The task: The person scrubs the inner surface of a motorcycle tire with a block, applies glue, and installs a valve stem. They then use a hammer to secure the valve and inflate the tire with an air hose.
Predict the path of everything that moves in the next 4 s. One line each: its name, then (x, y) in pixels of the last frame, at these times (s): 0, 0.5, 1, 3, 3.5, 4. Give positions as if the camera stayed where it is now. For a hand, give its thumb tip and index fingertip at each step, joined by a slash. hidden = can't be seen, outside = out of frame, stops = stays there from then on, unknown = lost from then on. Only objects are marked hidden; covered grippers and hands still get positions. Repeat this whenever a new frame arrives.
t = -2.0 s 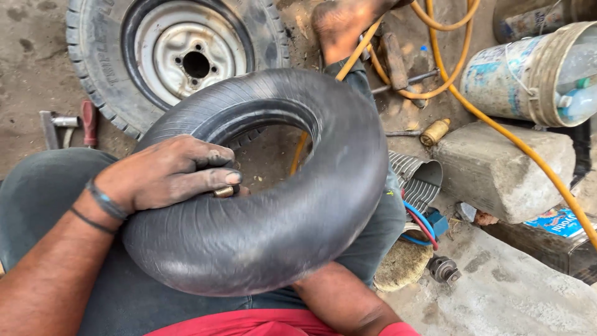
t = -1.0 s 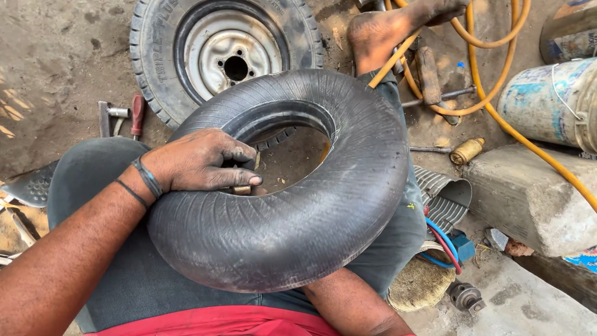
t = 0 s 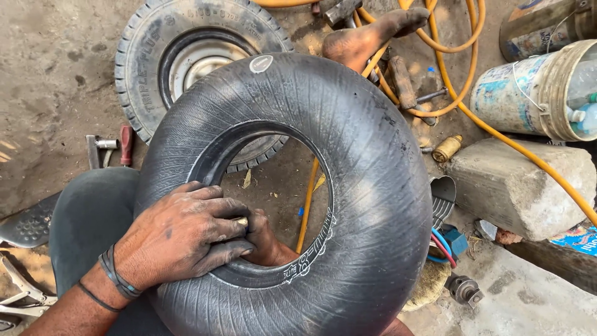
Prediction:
black rubber inner tube: (285, 196) (276, 192) (268, 186) hidden hidden hidden
yellow air hose: (373, 62) (217, 244) stops
left hand: (239, 258)/(246, 228) (251, 268)/(240, 231) (259, 262)/(246, 228) unknown
right hand: (213, 239)/(211, 219) (350, 163)/(319, 155) (384, 134)/(371, 99) (327, 244)/(330, 245) (326, 233)/(328, 237) (323, 260)/(303, 245)

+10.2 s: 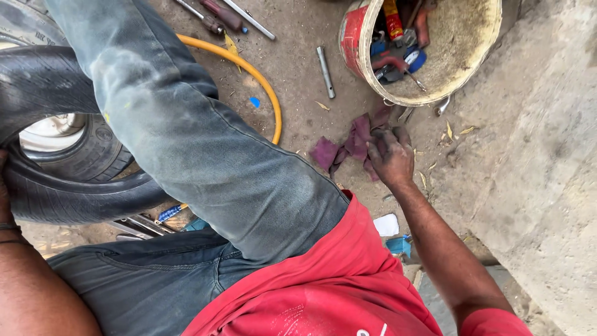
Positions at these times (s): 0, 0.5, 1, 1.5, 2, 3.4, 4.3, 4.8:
black rubber inner tube: hidden (120, 122) (104, 120) (16, 169) stops
maroon sandpaper piece: (366, 135) (312, 117) (207, 81) outside (5, 35) (48, 30) (42, 39) (23, 3)
right hand: (369, 146)/(377, 132) outside outside outside outside (22, 7)/outside outside outside

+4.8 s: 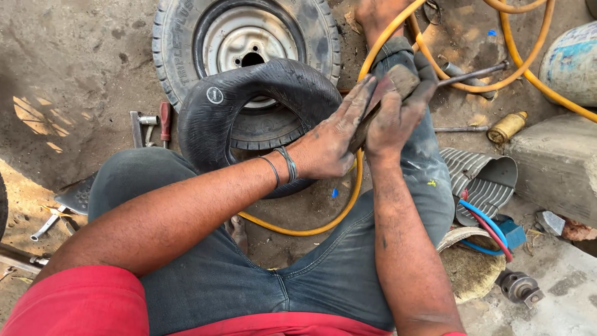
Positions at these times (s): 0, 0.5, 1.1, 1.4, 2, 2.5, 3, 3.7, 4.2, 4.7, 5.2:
black rubber inner tube: (258, 126) (258, 126) (273, 131) (262, 132) (292, 163) (296, 172) (296, 168) (310, 155) (305, 158) (310, 155) (306, 158)
wooden block: (387, 101) (383, 102) (366, 113) (328, 140) (320, 123) (314, 117) (327, 125) (314, 150) (344, 97) (305, 144) (343, 97)
maroon sandpaper piece: (377, 99) (373, 102) (354, 113) (318, 142) (312, 121) (305, 114) (318, 119) (303, 149) (332, 98) (295, 141) (331, 97)
left hand: (349, 147)/(369, 79) (363, 136)/(359, 121) (289, 82)/(274, 50) (266, 93)/(250, 64) (282, 135)/(287, 121) (284, 135)/(297, 119) (290, 126)/(294, 119) (296, 122)/(309, 109) (300, 121)/(304, 111) (299, 119)/(315, 105) (300, 122)/(313, 112)
right hand: (390, 88)/(412, 61) (396, 84)/(421, 56) (365, 86)/(396, 49) (323, 106)/(319, 87) (321, 90)/(321, 71) (324, 81)/(345, 74) (347, 76)/(362, 65) (335, 83)/(343, 70) (351, 74)/(357, 69) (352, 72)/(364, 64) (353, 70)/(360, 65)

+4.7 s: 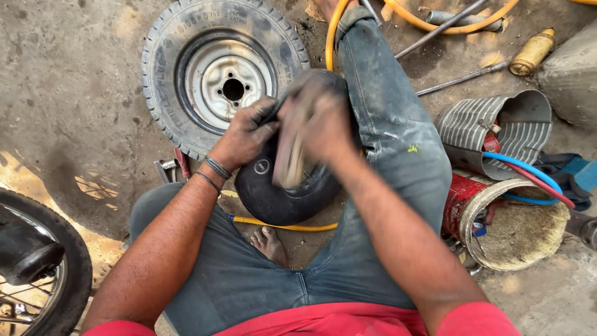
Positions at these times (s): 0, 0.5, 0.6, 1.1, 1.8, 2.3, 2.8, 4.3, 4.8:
wooden block: (295, 145) (313, 90) (318, 96) (294, 129) (302, 113) (309, 113) (299, 121) (320, 96) (293, 132)
maroon sandpaper piece: (285, 145) (302, 94) (308, 99) (284, 132) (292, 114) (299, 115) (289, 124) (310, 97) (282, 135)
right hand: (315, 64)/(324, 52) (313, 62)/(319, 54) (324, 62)/(330, 54) (295, 79)/(300, 72) (303, 74)/(311, 63) (313, 68)/(316, 65) (303, 82)/(313, 70) (325, 63)/(340, 49) (295, 84)/(304, 77)

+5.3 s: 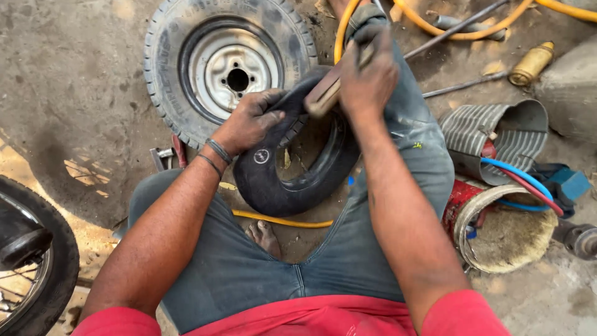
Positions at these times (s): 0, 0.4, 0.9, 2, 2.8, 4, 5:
wooden block: (336, 86) (314, 118) (315, 92) (331, 87) (290, 144) (333, 85) (338, 80)
maroon sandpaper piece: (326, 84) (303, 120) (306, 95) (322, 85) (280, 146) (323, 84) (328, 79)
right hand: (341, 53)/(351, 49) (321, 68)/(343, 53) (326, 68)/(333, 54) (325, 60)/(341, 65) (301, 82)/(307, 80) (333, 61)/(344, 58) (336, 52)/(349, 49)

